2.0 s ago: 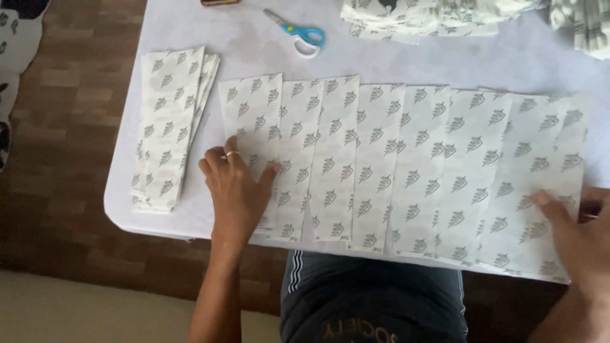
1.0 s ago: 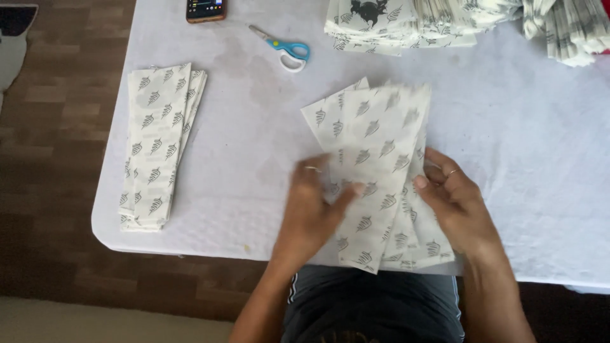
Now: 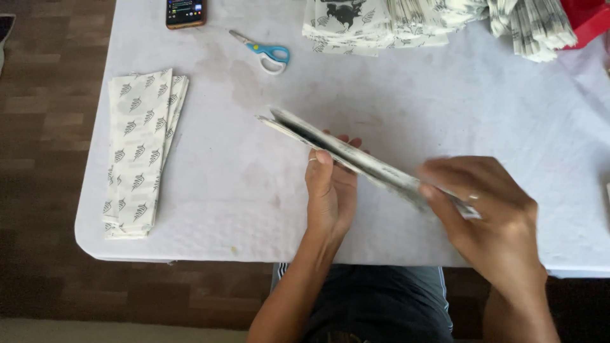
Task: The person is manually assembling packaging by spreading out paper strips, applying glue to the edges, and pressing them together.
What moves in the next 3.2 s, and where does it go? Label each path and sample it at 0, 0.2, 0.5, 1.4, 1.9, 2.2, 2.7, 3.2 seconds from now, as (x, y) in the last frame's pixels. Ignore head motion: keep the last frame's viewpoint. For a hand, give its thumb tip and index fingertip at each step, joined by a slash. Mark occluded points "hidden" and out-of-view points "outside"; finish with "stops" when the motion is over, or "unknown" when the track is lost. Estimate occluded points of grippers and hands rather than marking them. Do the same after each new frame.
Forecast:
bundle of leaf-print paper strips: (362, 164) (364, 165) (380, 166) (390, 182) (390, 185) (390, 193) (386, 189) (426, 238)
left hand: (321, 155)/(328, 136) (320, 155)/(323, 135) (336, 152)/(329, 141) (295, 178)/(254, 144) (334, 190)/(308, 144) (346, 193)/(329, 150) (339, 184)/(329, 163) (474, 270)/(439, 245)
right hand: (426, 184)/(423, 175) (408, 234)/(442, 167) (482, 199)/(485, 183) (444, 191)/(462, 182) (517, 212)/(518, 186) (554, 205)/(491, 168) (462, 217)/(472, 205) (502, 269)/(570, 246)

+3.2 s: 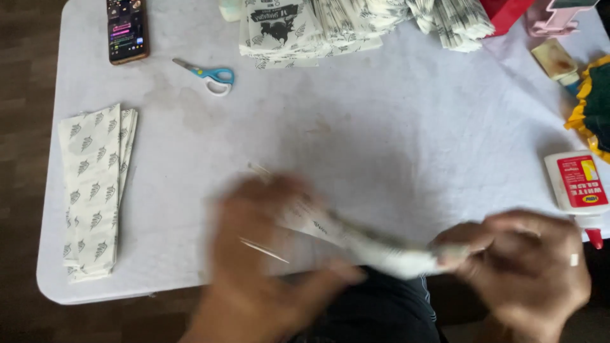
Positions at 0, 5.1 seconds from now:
left hand: (367, 268)/(341, 247) (268, 187)/(209, 166)
right hand: (442, 256)/(496, 225) (460, 188)/(446, 177)

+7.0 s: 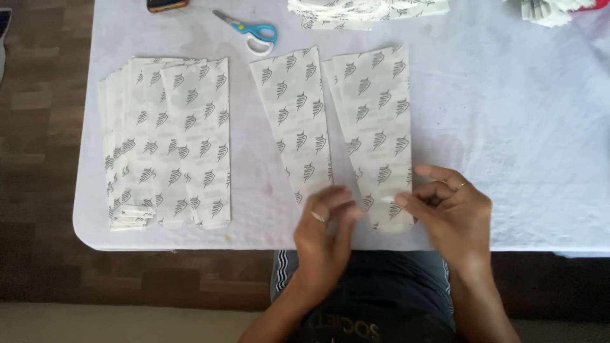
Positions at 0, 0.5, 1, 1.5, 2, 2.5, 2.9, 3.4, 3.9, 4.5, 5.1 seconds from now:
leaf-print paper strip: (379, 138) (427, 135) (429, 136) (430, 136) (439, 147) stops
leaf-print paper strip: (343, 110) (343, 110) (343, 110) (343, 110) (343, 110) (343, 110) (343, 110) (370, 143) (380, 153) (381, 152) (373, 152)
left hand: (357, 210)/(347, 195) (351, 192)/(341, 175) (427, 238)/(429, 228) (430, 229)/(428, 227) (440, 242)/(436, 241) (447, 232)/(440, 238) (393, 244)/(399, 247) (359, 234)/(360, 230) (377, 250)/(380, 245) (385, 235)/(381, 236) (327, 216)/(323, 206)
right hand: (398, 199)/(416, 170) (427, 197)/(432, 188) (458, 236)/(461, 221) (448, 241)/(451, 229) (458, 247)/(458, 244) (453, 239)/(460, 237) (470, 238)/(468, 230) (381, 238)/(380, 226) (403, 245)/(400, 241) (398, 235)/(401, 239) (403, 237)/(401, 238)

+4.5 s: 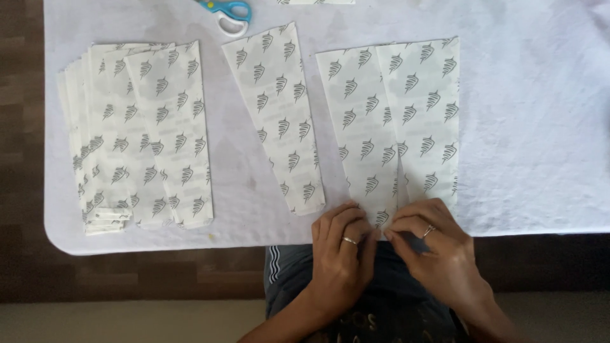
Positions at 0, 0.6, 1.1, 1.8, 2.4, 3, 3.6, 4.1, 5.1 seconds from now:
leaf-print paper strip: (279, 119) (279, 119) (279, 119) (280, 117) (310, 134) (311, 143) (309, 145) (301, 147) (270, 143)
left hand: (374, 227)/(370, 229) (313, 210)/(308, 200) (318, 214)/(308, 203) (311, 182)/(283, 160) (323, 194)/(311, 168) (319, 203)/(300, 175) (321, 237)/(319, 234) (319, 228)/(315, 223) (178, 189)/(171, 185)
right hand: (387, 227)/(390, 231) (393, 228)/(390, 229) (391, 231)/(387, 228) (348, 211)/(347, 187) (369, 193)/(362, 174) (334, 239)/(334, 235) (337, 237)/(336, 233) (334, 224)/(337, 230) (341, 224)/(338, 229)

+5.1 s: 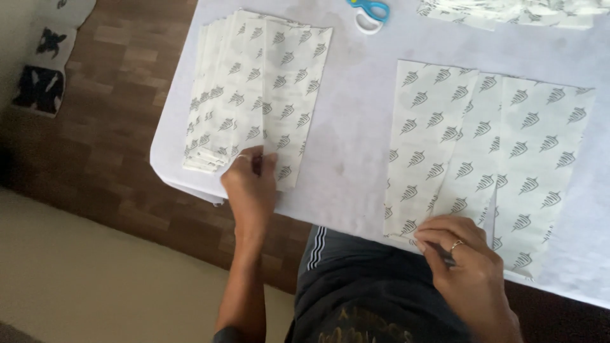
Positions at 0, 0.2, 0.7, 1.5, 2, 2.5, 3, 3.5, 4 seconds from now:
leaf-print paper strip: (291, 105) (310, 103) (411, 106) (396, 150) (404, 143) (389, 146) (387, 146) stops
leaf-print paper strip: hidden hidden (364, 106) (338, 134) (340, 135) (329, 126) (326, 130) stops
left hand: (272, 156)/(264, 150) (288, 159)/(285, 164) (347, 189)/(331, 194) (328, 191)/(320, 182) (339, 229)/(340, 206) (326, 229)/(317, 220) (354, 235)/(361, 225) (351, 235)/(355, 229) (354, 224)/(353, 224)
right hand: (421, 235)/(417, 238) (413, 233)/(413, 229) (380, 181)/(390, 186) (399, 194)/(407, 169) (411, 186)/(432, 151) (395, 186)/(417, 147) (390, 188)/(407, 143) (369, 239)/(375, 232) (367, 227)/(369, 233)

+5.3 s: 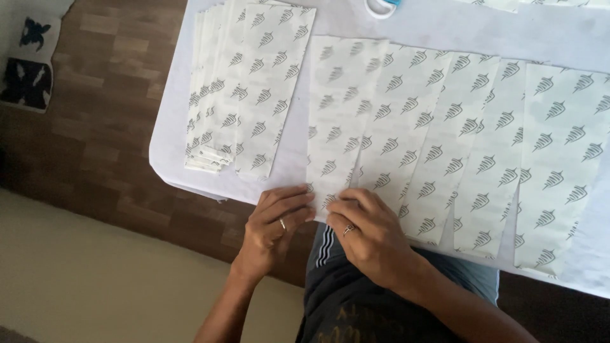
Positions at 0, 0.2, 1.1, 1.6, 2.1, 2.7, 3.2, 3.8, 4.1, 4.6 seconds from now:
leaf-print paper strip: (340, 126) (357, 129) (349, 128) stops
leaf-print paper strip: hidden hidden hidden (272, 90) (380, 106) outside outside outside outside outside
leaf-print paper strip: hidden hidden hidden hidden (339, 81) (581, 168) stops
left hand: (308, 217)/(315, 214) (309, 217)/(315, 214) (305, 206)/(306, 206) (251, 168)/(234, 169) (387, 200)/(373, 203) outside (608, 297)/(603, 293) outside/(599, 291) outside/(603, 288) (575, 270)/(607, 274)
right hand: (326, 215)/(333, 215) (326, 214)/(330, 217) (337, 209)/(335, 220) (340, 209)/(337, 222) (473, 167)/(449, 142) outside outside outside outside outside

